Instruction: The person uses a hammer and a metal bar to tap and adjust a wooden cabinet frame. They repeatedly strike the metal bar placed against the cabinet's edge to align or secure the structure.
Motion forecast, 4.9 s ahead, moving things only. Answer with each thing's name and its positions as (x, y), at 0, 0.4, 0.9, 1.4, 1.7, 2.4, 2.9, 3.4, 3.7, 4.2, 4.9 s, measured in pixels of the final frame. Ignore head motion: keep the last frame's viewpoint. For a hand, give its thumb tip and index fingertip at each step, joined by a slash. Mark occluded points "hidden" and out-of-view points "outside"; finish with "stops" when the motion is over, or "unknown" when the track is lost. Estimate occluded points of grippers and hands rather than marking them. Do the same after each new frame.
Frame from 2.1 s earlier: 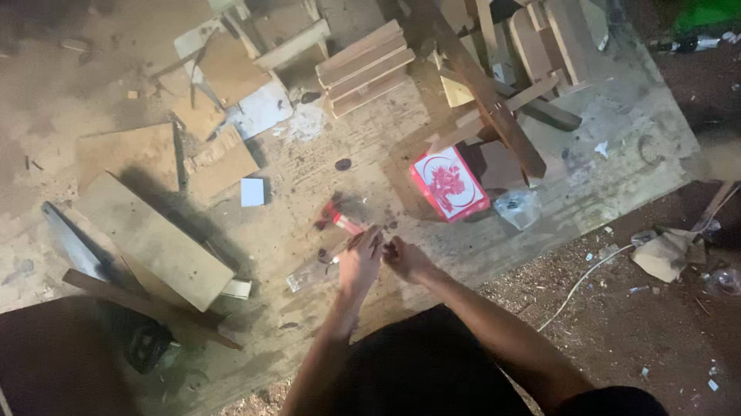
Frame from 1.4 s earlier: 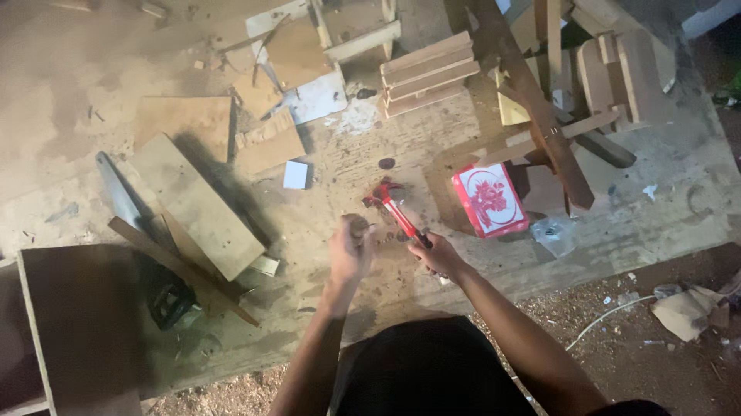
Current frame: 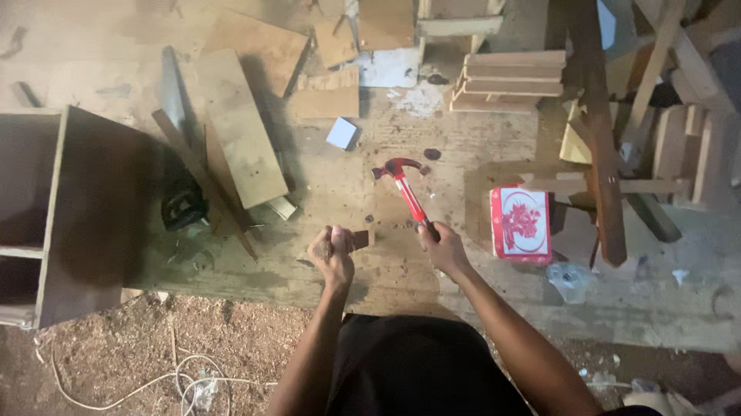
red claw hammer: (410, 198) (385, 207) (371, 212) (312, 243) (232, 283) (100, 354) outside outside outside outside outside
wide chisel with wooden handle: (337, 244) (366, 253) (378, 263) (316, 313) (230, 373) outside outside outside outside outside outside
left hand: (336, 228)/(342, 245) (380, 239)/(375, 252) (403, 266)/(393, 269) (331, 309)/(323, 312) (241, 374)/(238, 374) outside outside outside outside outside outside
right hand: (421, 231)/(426, 239) (393, 240)/(399, 248) (380, 244)/(381, 247) (323, 282)/(331, 281) (253, 331)/(264, 328) (136, 389)/(154, 377) (36, 378)/(61, 375) outside/(4, 375) outside/(13, 365) (3, 366)/(26, 354) (26, 360)/(46, 349)

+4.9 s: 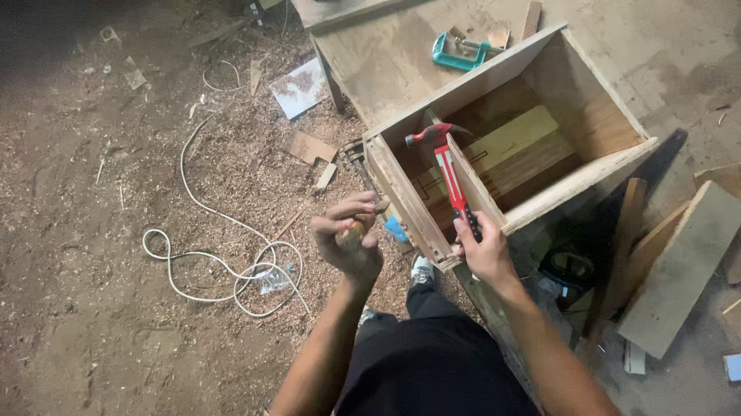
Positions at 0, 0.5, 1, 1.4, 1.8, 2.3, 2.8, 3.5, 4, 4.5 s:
red claw hammer: (449, 180) (450, 181) (443, 186) (445, 187) (445, 189) (476, 218) (524, 366) (524, 348) (522, 349) (530, 358)
wide chisel with wooden handle: (364, 220) (396, 249) (418, 264) (413, 259) (415, 262) (410, 255) (419, 262) (433, 263) stops
left hand: (368, 240)/(348, 228) (435, 305)/(420, 279) (465, 290)/(442, 293) (439, 303)/(431, 293) (443, 305)/(437, 297) (443, 285)/(433, 285) (446, 299)/(447, 285) (461, 297)/(461, 291) stops
right hand: (456, 222)/(458, 225) (458, 223)/(459, 224) (453, 227)/(457, 229) (455, 227)/(458, 230) (456, 228)/(460, 232) (489, 263)/(495, 255) (552, 377)/(557, 352) (543, 355)/(562, 330) (541, 358)/(559, 329) (547, 364)/(561, 335)

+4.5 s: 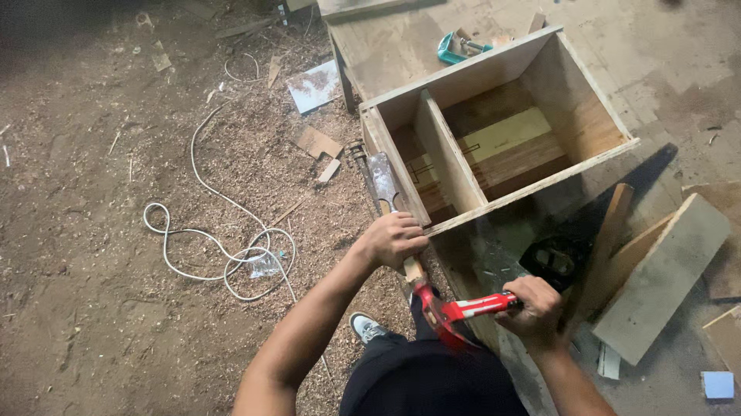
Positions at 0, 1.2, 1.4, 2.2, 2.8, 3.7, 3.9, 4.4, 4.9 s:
red claw hammer: (475, 307) (473, 321) (471, 315) (476, 330) (467, 316) (464, 301) (487, 324) (468, 303) (469, 298)
left hand: (417, 254)/(419, 244) (413, 248)/(420, 239) (412, 247)/(417, 237) (414, 242)/(414, 235) (409, 243)/(407, 231) (410, 245)/(411, 233) (412, 244)/(416, 231) (417, 236)/(416, 229) (417, 238)/(414, 232)
right hand: (488, 309)/(507, 291) (478, 313)/(503, 296) (482, 314)/(505, 297) (488, 325)/(511, 301) (476, 316)/(499, 301) (482, 311)/(501, 295) (490, 317)/(507, 299) (482, 307)/(501, 295) (483, 306)/(500, 299)

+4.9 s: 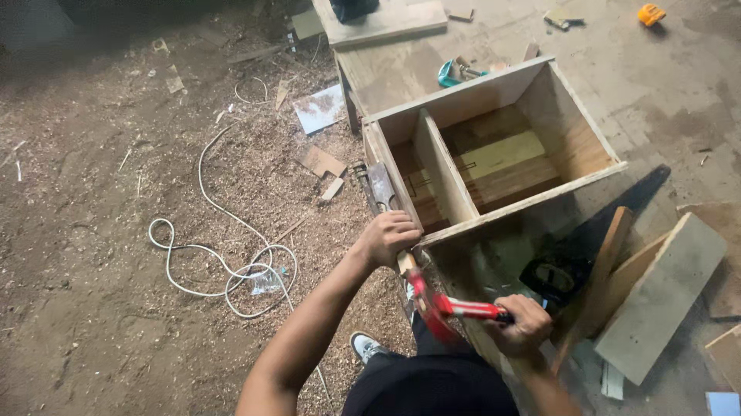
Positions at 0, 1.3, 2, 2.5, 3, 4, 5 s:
red claw hammer: (468, 309) (474, 310) (484, 306) (488, 302) (494, 320) (469, 315) (469, 283)
wide chisel with wooden handle: (391, 217) (388, 217) (390, 229) (394, 228) (398, 218) (394, 218) (316, 192)
left hand: (416, 250)/(413, 244) (412, 249)/(411, 238) (417, 259)/(408, 255) (415, 269)/(412, 260) (422, 251)/(421, 238) (418, 244)/(414, 238) (280, 195)/(287, 202)
right hand: (481, 316)/(498, 310) (487, 319)/(497, 307) (497, 309)/(498, 304) (497, 309)/(498, 300) (504, 323)/(509, 318) (481, 325)/(495, 321) (477, 288)/(477, 292)

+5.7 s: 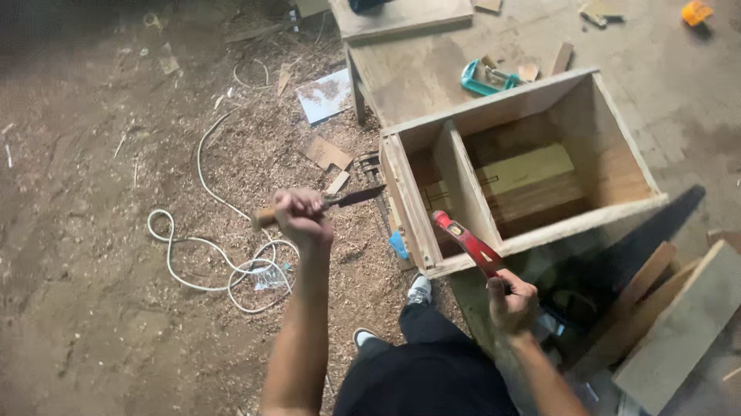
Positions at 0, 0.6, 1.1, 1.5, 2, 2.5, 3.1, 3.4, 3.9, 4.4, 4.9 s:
red claw hammer: (482, 257) (450, 219) (425, 211) (425, 225) (386, 249) (349, 279) (314, 286) (313, 287) (319, 285) (328, 288) (328, 289)
wide chisel with wooden handle: (322, 205) (305, 139) (339, 108) (327, 92) (332, 155) (314, 178) (319, 190) (319, 191) (320, 180) (348, 109) (332, 126)
left hand: (288, 195)/(292, 208) (245, 96)/(269, 120) (299, 54)/(314, 74) (295, 58)/(306, 68) (312, 173)/(311, 165) (318, 204)/(304, 187) (315, 220)/(303, 200) (315, 220)/(303, 202) (331, 196)/(319, 191) (333, 63)/(337, 83) (347, 130)/(339, 126)
right hand: (492, 277)/(492, 283) (457, 237)/(463, 242) (420, 231)/(428, 247) (414, 242)/(411, 257) (366, 267)/(360, 283) (323, 299)/(313, 311) (295, 307)/(296, 321) (291, 308)/(291, 321) (295, 309)/(293, 326) (302, 307)/(299, 322) (303, 310)/(298, 323)

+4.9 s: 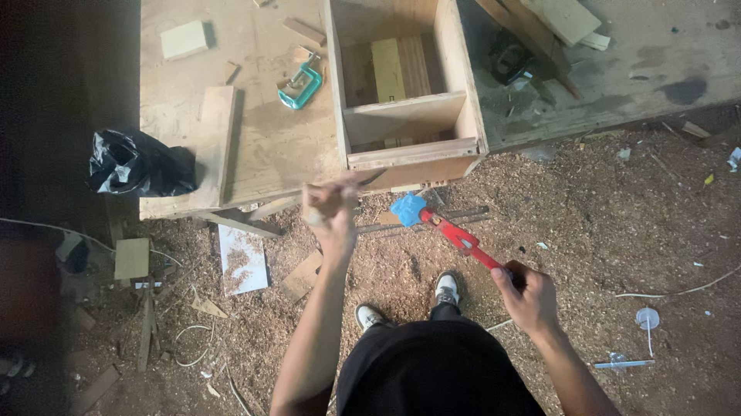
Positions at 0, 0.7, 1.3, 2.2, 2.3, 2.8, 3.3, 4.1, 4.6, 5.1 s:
red claw hammer: (476, 252) (473, 260) (480, 261) (489, 296) (487, 315) (473, 315) (489, 315) (481, 283) (480, 165) (416, 69)
wide chisel with wooden handle: (337, 196) (398, 232) (394, 235) (398, 229) (396, 229) (395, 222) (393, 223) (320, 195) (323, 164) (321, 154)
left hand: (345, 183)/(341, 189) (430, 246)/(410, 253) (429, 265)/(405, 258) (430, 259)/(411, 256) (430, 257)/(409, 252) (430, 248)/(406, 243) (422, 239)/(401, 241) (263, 190)/(289, 198) (267, 161)/(279, 158) (270, 160)/(275, 149)
right hand: (498, 274)/(504, 289) (492, 282)/(497, 299) (499, 285)/(504, 304) (503, 304)/(508, 304) (504, 321)/(512, 310) (489, 328)/(508, 312) (502, 321)/(512, 311) (494, 289)/(505, 292) (502, 178)/(503, 192) (441, 71)/(447, 77)

